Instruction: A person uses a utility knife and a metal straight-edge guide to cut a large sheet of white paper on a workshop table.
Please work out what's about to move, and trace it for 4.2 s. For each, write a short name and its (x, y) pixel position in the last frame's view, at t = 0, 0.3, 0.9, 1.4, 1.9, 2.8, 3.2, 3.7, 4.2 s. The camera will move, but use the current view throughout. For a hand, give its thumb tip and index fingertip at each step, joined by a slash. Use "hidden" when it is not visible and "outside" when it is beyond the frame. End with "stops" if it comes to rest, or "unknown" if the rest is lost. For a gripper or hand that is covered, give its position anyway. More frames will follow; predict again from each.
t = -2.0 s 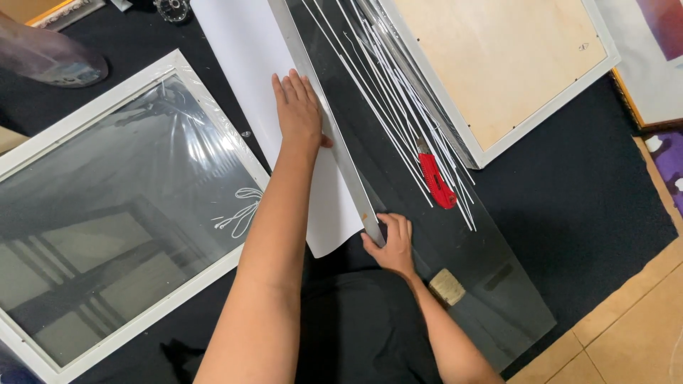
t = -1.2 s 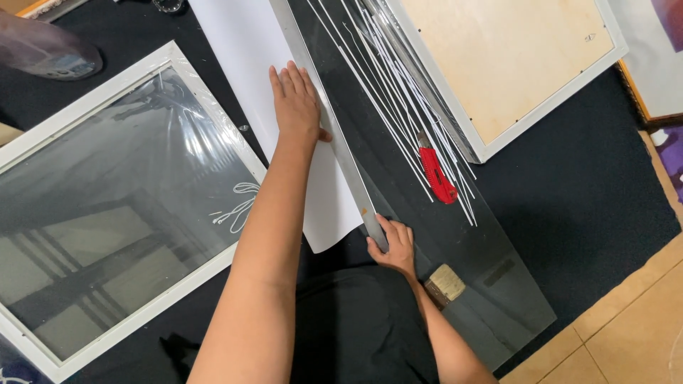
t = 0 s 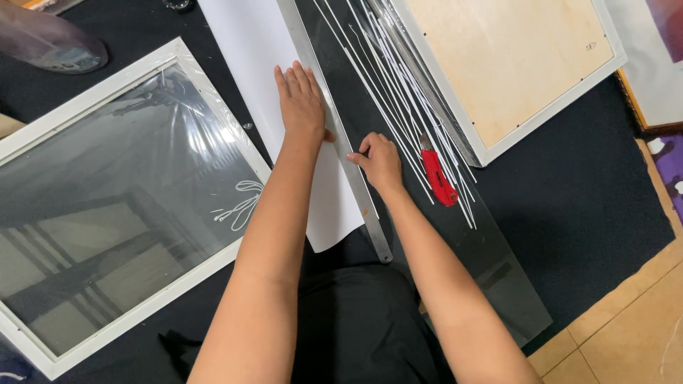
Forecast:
left hand: (333, 142)/(311, 70) (335, 140)/(312, 70) (331, 161)/(320, 107) (331, 171)/(320, 109) (327, 160)/(322, 108) (341, 157)/(327, 99) stops
right hand: (349, 156)/(363, 153) (352, 156)/(340, 128) (349, 156)/(341, 134) (349, 154)/(340, 129) (351, 155)/(341, 129) (352, 154)/(344, 129) (369, 233)/(382, 225) stops

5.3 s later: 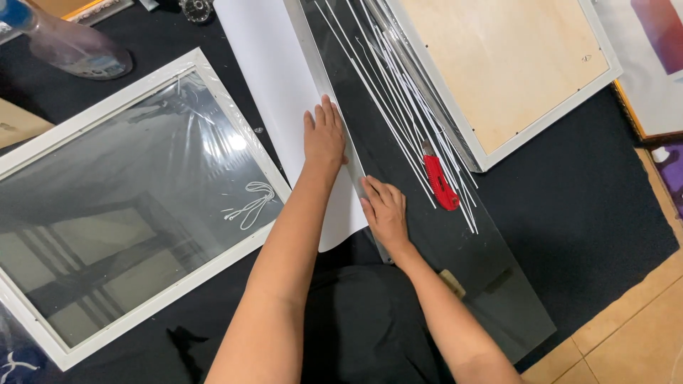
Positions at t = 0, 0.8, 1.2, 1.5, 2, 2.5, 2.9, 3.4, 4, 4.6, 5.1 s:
red utility knife: (439, 179) (439, 179) (439, 179) (439, 179) (439, 179) (439, 179) (439, 179) (439, 179) (439, 183) (327, 27) (311, 15)
left hand: (344, 163)/(334, 108) (327, 100)/(326, 94) (326, 111)/(311, 52) (328, 111)/(311, 54) (329, 112)/(311, 56) (329, 111)/(312, 55) (329, 112)/(311, 53) (332, 121)/(313, 53) (328, 123)/(313, 54) (331, 121)/(314, 53) (333, 120)/(318, 51)
right hand: (363, 198)/(362, 182) (360, 198)/(360, 182) (361, 200)/(360, 185) (361, 200)/(361, 184) (362, 199)/(361, 185) (362, 200)/(361, 184) (363, 199)/(362, 183) (363, 199)/(362, 183) (428, 189)/(444, 178) (325, 36)/(331, 12) (313, 24)/(314, 1)

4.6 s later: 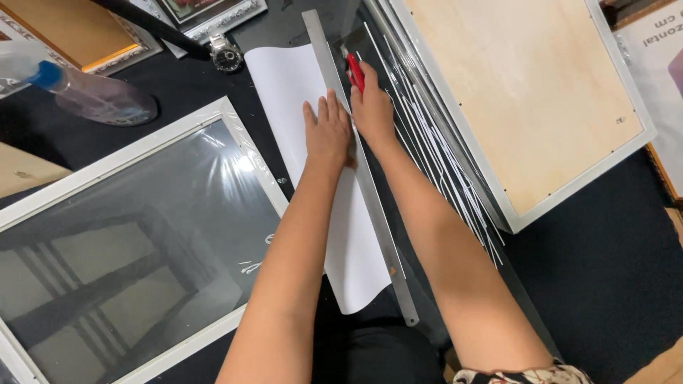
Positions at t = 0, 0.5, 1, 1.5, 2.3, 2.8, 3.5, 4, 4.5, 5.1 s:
red utility knife: (357, 79) (341, 64) (351, 69) (344, 76) (355, 105) (359, 122) (371, 121) (343, 67) (354, 106) (366, 144)
left hand: (354, 168)/(340, 101) (356, 166)/(345, 99) (353, 167)/(342, 102) (343, 131)/(345, 99) (343, 130)/(343, 102) (341, 136)/(343, 101) (340, 136)/(343, 103) (356, 169)/(343, 103) (341, 133)/(342, 102) (345, 150)/(342, 102)
right hand: (355, 87)/(361, 63) (342, 72)/(344, 50) (349, 77)/(354, 55) (344, 87)/(345, 66) (354, 114)/(355, 92) (359, 132)/(361, 111) (365, 129)/(369, 107) (343, 74)/(343, 55) (355, 116)/(356, 95) (367, 156)/(368, 135)

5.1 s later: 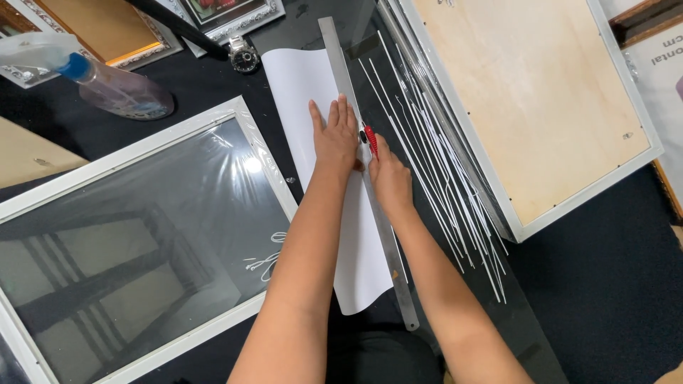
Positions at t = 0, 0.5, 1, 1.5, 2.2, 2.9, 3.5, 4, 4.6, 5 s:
red utility knife: (374, 147) (380, 167) (383, 179) (387, 194) (369, 89) (361, 93) (377, 155) (387, 193) (392, 213) (401, 186)
left hand: (353, 152)/(351, 105) (356, 164)/(353, 106) (361, 170)/(352, 107) (362, 170)/(352, 107) (355, 157)/(352, 105) (353, 134)/(355, 105) (349, 152)/(352, 106) (360, 170)/(351, 107) stops
right hand: (374, 160)/(375, 139) (380, 179)/(383, 156) (383, 189)/(385, 167) (387, 207)/(389, 185) (366, 99)/(370, 78) (360, 104)/(360, 83) (378, 167)/(379, 145) (388, 206)/(389, 183) (391, 223)/(394, 201) (395, 196)/(401, 172)

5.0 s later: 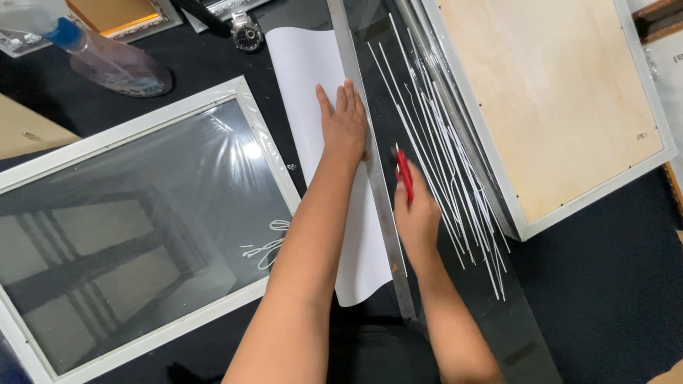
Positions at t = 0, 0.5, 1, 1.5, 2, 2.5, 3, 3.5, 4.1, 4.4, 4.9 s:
red utility knife: (406, 177) (375, 102) (376, 115) (416, 142) (398, 166) (397, 166) (393, 176) (392, 177) (393, 199) (394, 209) (402, 235)
left hand: (363, 159)/(359, 95) (360, 127)/(358, 93) (358, 123)/(358, 93) (362, 159)/(359, 94) (361, 159)/(362, 104) (381, 223)/(379, 170) (374, 202)/(378, 171) (373, 195)/(375, 169) (370, 198)/(374, 169) (373, 206)/(375, 170) (378, 222)/(374, 167)
right hand: (399, 188)/(407, 163) (372, 111)/(376, 88) (375, 126)/(376, 103) (404, 152)/(424, 131) (380, 188)/(404, 159) (383, 186)/(402, 158) (390, 180)/(393, 170) (387, 182)/(392, 169) (391, 211)/(396, 197) (394, 220)/(398, 206) (400, 246)/(405, 232)

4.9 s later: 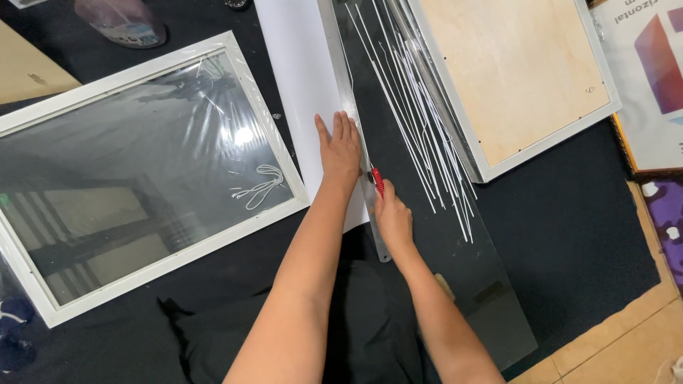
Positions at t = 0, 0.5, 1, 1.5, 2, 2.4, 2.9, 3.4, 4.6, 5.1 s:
red utility knife: (380, 186) (385, 209) (377, 157) (372, 152) (382, 201) (386, 214) (384, 211) (385, 211) (385, 182) (383, 181)
left hand: (358, 174)/(353, 121) (356, 174)/(352, 123) (350, 165)/(351, 124) (352, 150)/(352, 123) (355, 174)/(352, 123) (357, 175)/(352, 123) (356, 165)/(356, 151) (360, 185)/(363, 154) (362, 193)/(362, 152) (360, 174)/(362, 152)
right hand: (378, 195)/(383, 183) (383, 219)/(388, 207) (374, 164)/(377, 155) (370, 163)/(374, 153) (381, 212)/(385, 200) (384, 224)/(388, 212) (383, 221)/(388, 210) (384, 223)/(388, 212) (382, 191)/(387, 184) (379, 191)/(384, 181)

